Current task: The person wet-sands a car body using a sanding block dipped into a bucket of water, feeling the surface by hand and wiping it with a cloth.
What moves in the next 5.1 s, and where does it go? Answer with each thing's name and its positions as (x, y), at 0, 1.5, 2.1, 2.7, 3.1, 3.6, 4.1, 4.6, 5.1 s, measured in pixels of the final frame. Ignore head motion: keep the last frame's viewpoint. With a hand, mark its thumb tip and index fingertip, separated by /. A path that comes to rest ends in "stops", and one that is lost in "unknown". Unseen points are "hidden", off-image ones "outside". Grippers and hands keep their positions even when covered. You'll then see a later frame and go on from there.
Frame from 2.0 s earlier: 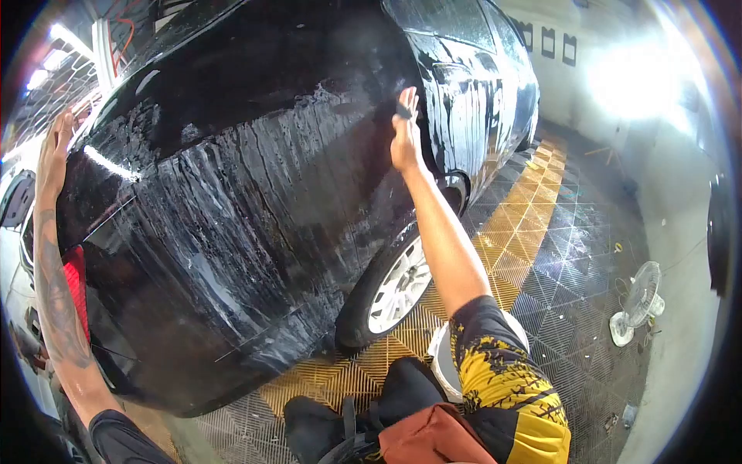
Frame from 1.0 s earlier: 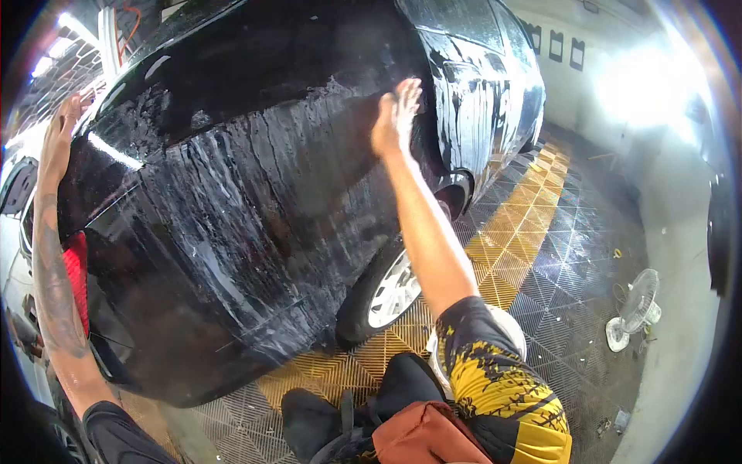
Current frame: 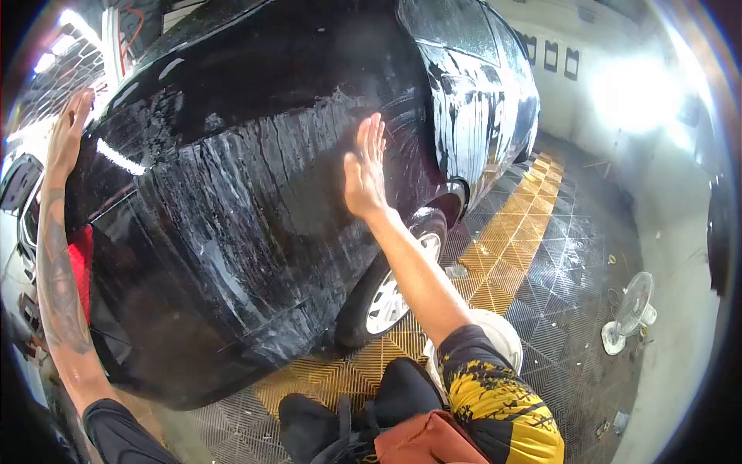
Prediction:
dark sanding block: (361, 151) (379, 129) (387, 124) (406, 149) (414, 146) (404, 176) (410, 168) (420, 175) (427, 191)
right hand: (358, 140)/(382, 109) (373, 134)/(390, 106) (376, 128)/(395, 102) (398, 155)/(408, 127) (407, 153)/(417, 123) (392, 182)/(405, 155) (401, 175)/(415, 153) (406, 175)/(407, 170) (405, 199)/(408, 190)

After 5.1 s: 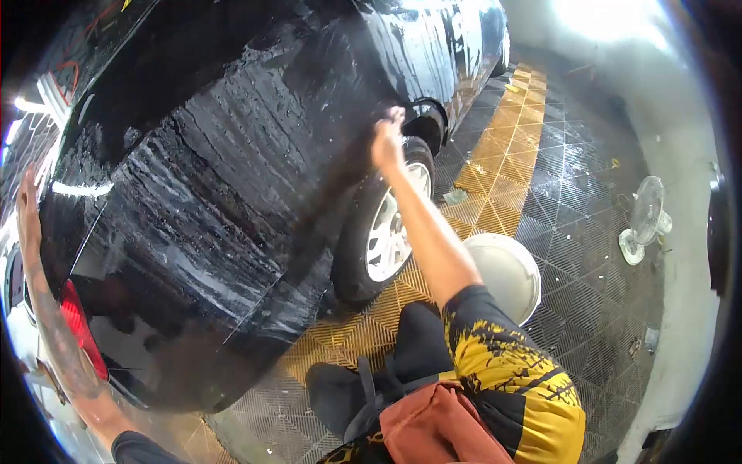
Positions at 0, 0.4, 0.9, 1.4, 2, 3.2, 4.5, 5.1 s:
dark sanding block: (390, 119) (383, 141) (352, 179) (349, 190) (370, 140) (348, 47) hidden hidden
right hand: (366, 135)/(368, 124) (365, 157)/(380, 132) (347, 188)/(358, 152) (338, 198)/(358, 164) (356, 152)/(365, 126) (342, 55)/(341, 23) (340, 26)/(339, 8) (337, 30)/(346, 15)

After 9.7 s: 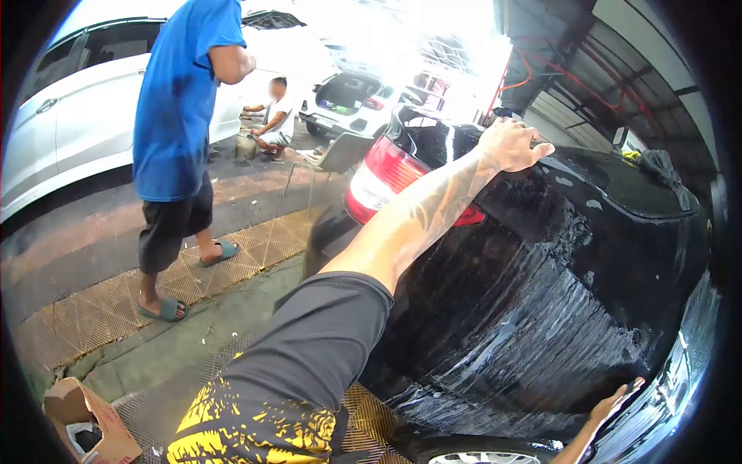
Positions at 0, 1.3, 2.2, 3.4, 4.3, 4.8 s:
dark sanding block: hidden (648, 356) (657, 362) (648, 374) (637, 374) (658, 349)
left hand: (551, 150)/(534, 140) (547, 149)/(547, 146) (551, 148)/(536, 134) (549, 146)/(531, 134) (539, 138)/(530, 127) (540, 137)/(531, 125)

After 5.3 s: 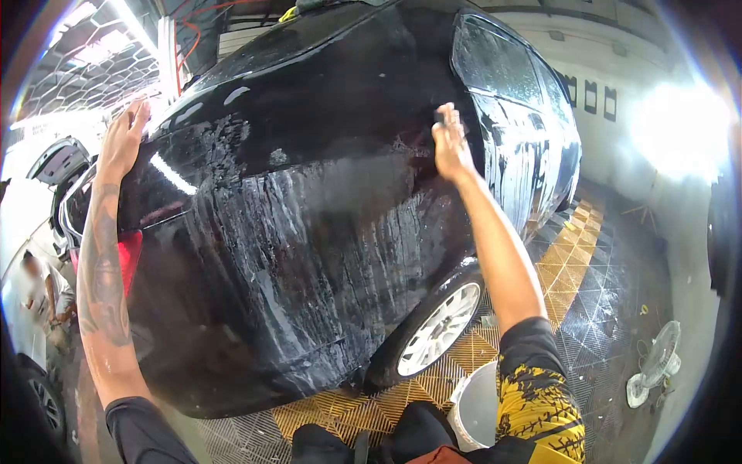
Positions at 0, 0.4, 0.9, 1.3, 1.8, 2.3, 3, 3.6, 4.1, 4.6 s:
dark sanding block: (439, 119) (454, 113) (494, 425) (499, 413) (507, 369) (502, 360) (498, 393) (502, 418) (498, 394) (402, 150)
left hand: (144, 104)/(140, 101) (148, 102)/(143, 101) (144, 103)/(140, 98) (143, 106)/(139, 94) (437, 359)/(443, 344) (484, 368)/(481, 368) (486, 390)/(482, 389) (473, 398)/(470, 381) (473, 301)/(479, 275) unknown
right hand: (434, 125)/(440, 107) (445, 125)/(445, 121) (493, 432)/(493, 433) (496, 430)/(503, 421) (515, 379)/(508, 362) (502, 381)/(512, 349) (517, 396)/(506, 377) (504, 418)/(502, 412) (504, 386)/(497, 385) (394, 132)/(418, 128)

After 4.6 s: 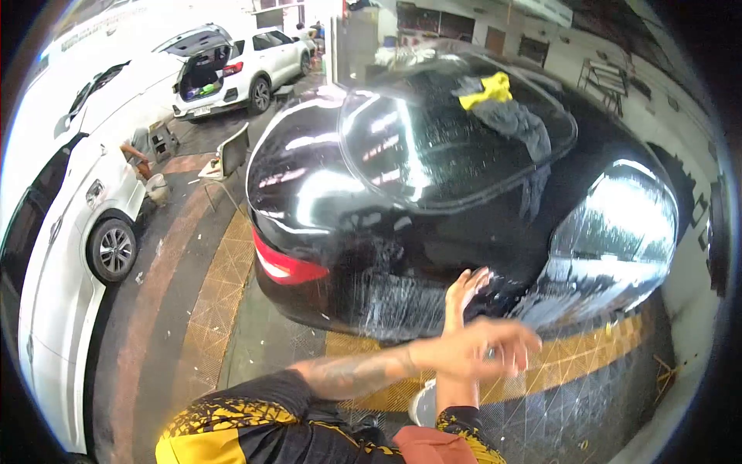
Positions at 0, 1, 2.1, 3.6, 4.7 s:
dark sanding block: (473, 282) (501, 280) (530, 265) (516, 267) (505, 292)
left hand: (508, 374)/(533, 344) (480, 165)/(497, 134) unknown
right hand: (475, 272)/(493, 270) (491, 272)/(498, 275) (519, 262)/(534, 262) (510, 261)/(525, 267) (504, 284)/(505, 287)

